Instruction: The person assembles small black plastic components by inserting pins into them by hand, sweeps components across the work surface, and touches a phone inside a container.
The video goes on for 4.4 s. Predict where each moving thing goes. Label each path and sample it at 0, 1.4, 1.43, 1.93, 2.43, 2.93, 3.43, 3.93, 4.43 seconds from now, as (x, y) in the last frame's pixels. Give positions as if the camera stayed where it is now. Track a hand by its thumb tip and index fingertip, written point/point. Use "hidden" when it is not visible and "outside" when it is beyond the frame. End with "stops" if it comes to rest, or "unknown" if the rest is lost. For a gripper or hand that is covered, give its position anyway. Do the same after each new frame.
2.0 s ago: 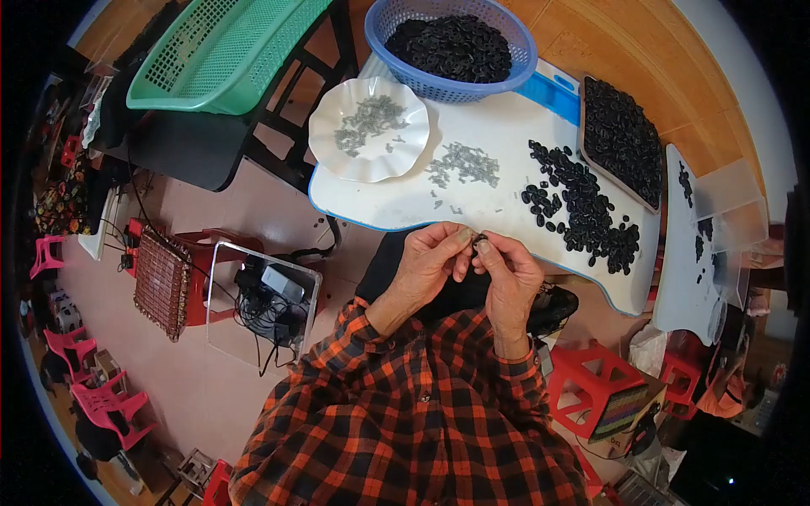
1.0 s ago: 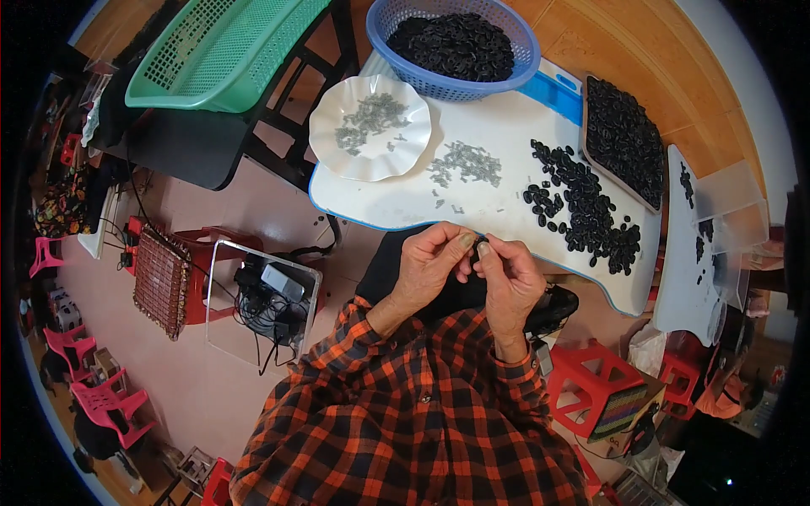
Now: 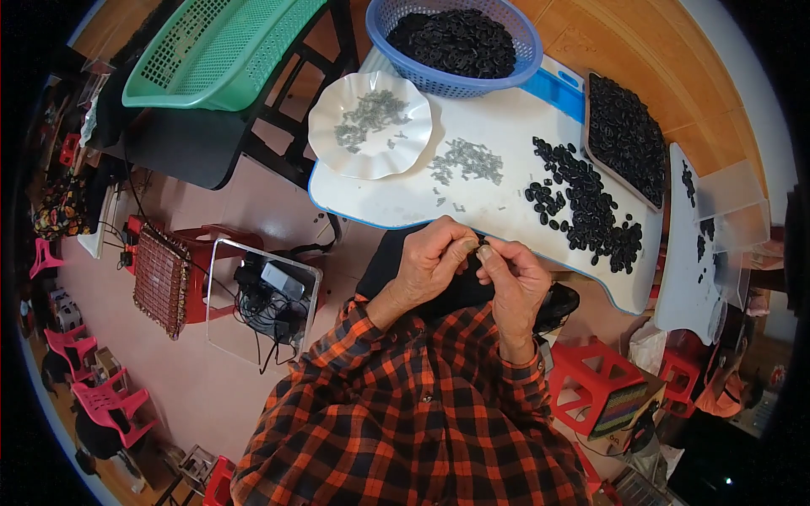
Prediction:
small black plastic component: (481, 242) (480, 243) (480, 243) (490, 239) (494, 240) (530, 237) (549, 237) (545, 237) (539, 238)
left hand: (473, 242)/(472, 241) (473, 239)/(472, 242) (473, 239)/(473, 242) (476, 233)/(483, 241) (484, 239)/(489, 242) (513, 225)/(519, 215) (511, 232)/(539, 211) (516, 223)/(524, 206) (515, 229)/(515, 218)
right hand: (489, 250)/(487, 241) (484, 251)/(487, 243) (484, 250)/(487, 243) (497, 246)/(495, 236) (503, 247)/(501, 240) (529, 243)/(530, 236) (548, 242)/(550, 237) (543, 242)/(545, 237) (539, 243)/(542, 238)

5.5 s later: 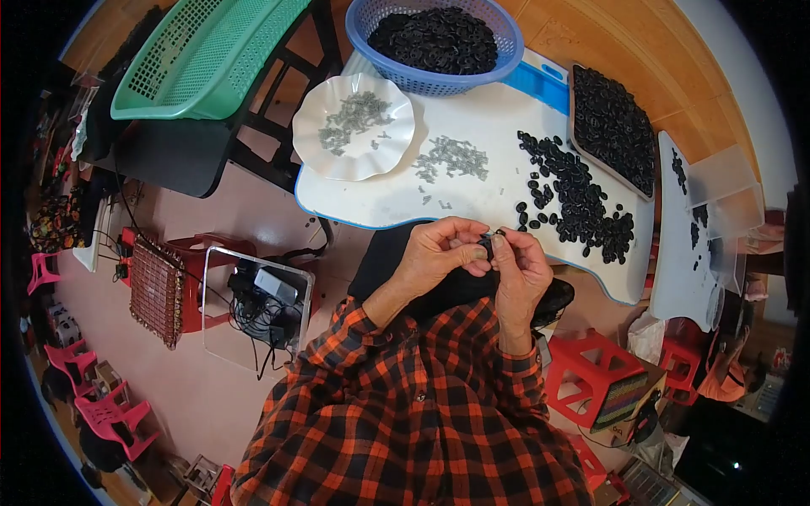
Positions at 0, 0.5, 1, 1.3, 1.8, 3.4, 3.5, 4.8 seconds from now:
small black plastic component: (499, 234) (501, 233) (484, 240) (483, 239) (481, 241) (468, 256) (468, 256) (459, 269)
black oval plastic cap: (486, 242) (482, 245) (472, 239) (472, 240) (472, 243) (466, 254) (466, 254) (458, 267)
left hand: (478, 249)/(486, 231) (478, 255)/(486, 234) (469, 250)/(472, 229) (470, 251)/(472, 228) (471, 256)/(473, 233) (466, 265)/(470, 246) (466, 266)/(470, 247) (459, 285)/(464, 267)
right hand: (500, 240)/(502, 233) (500, 240)/(505, 234) (493, 249)/(494, 239) (489, 249)/(491, 240) (486, 251)/(489, 242) (480, 257)/(476, 254) (480, 257)/(476, 254) (464, 269)/(467, 269)

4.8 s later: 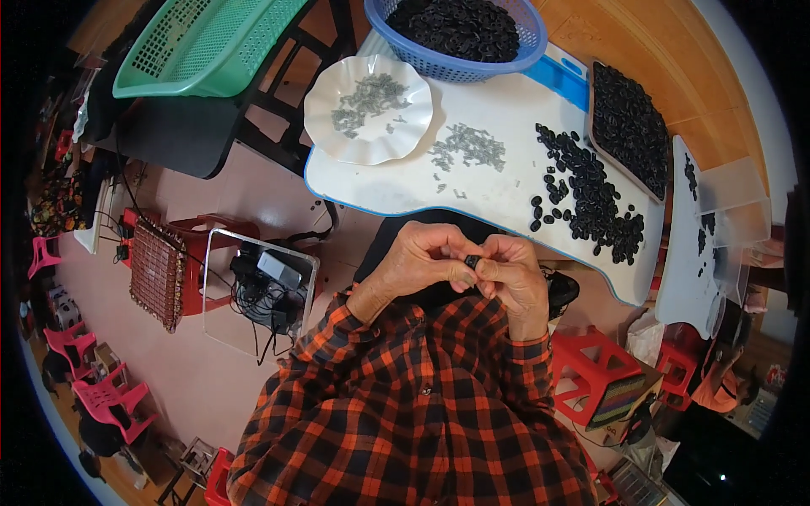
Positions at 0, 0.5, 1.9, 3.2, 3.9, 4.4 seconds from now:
left hand: (472, 278)/(477, 261) (475, 258)/(482, 235) (425, 191)/(426, 186) (422, 222)/(421, 215) (446, 220)/(445, 211) (457, 210)/(461, 191)
right hand: (477, 263)/(480, 262) (488, 246)/(482, 248) (479, 183)/(479, 176) (478, 169)/(477, 168) (478, 188)/(481, 184) (482, 187)/(484, 186)

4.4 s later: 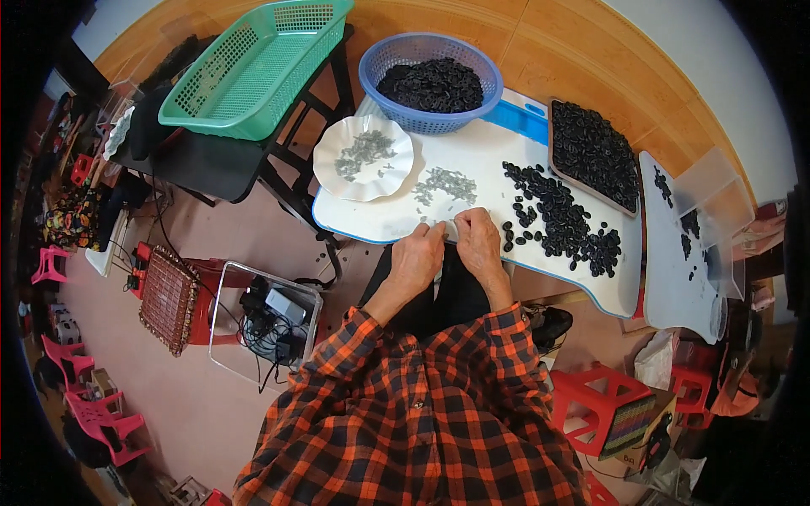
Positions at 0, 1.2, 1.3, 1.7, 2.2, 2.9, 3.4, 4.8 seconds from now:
small black plastic component: hidden hidden hidden (503, 198) (478, 219) (454, 241) (450, 240) (443, 239)
left hand: (440, 240)/(442, 224) (450, 248)/(448, 253) (448, 248)/(447, 252) (448, 249)/(446, 252) (441, 243)/(444, 245) (444, 245)/(451, 246) (439, 240)/(446, 243) (428, 233)/(437, 243)
right hand: (460, 220)/(463, 220) (528, 200)/(532, 205) (522, 200)/(528, 205) (504, 203)/(511, 204) (481, 219)/(481, 214) (459, 245)/(460, 237) (456, 242)/(454, 236) (447, 243)/(447, 238)

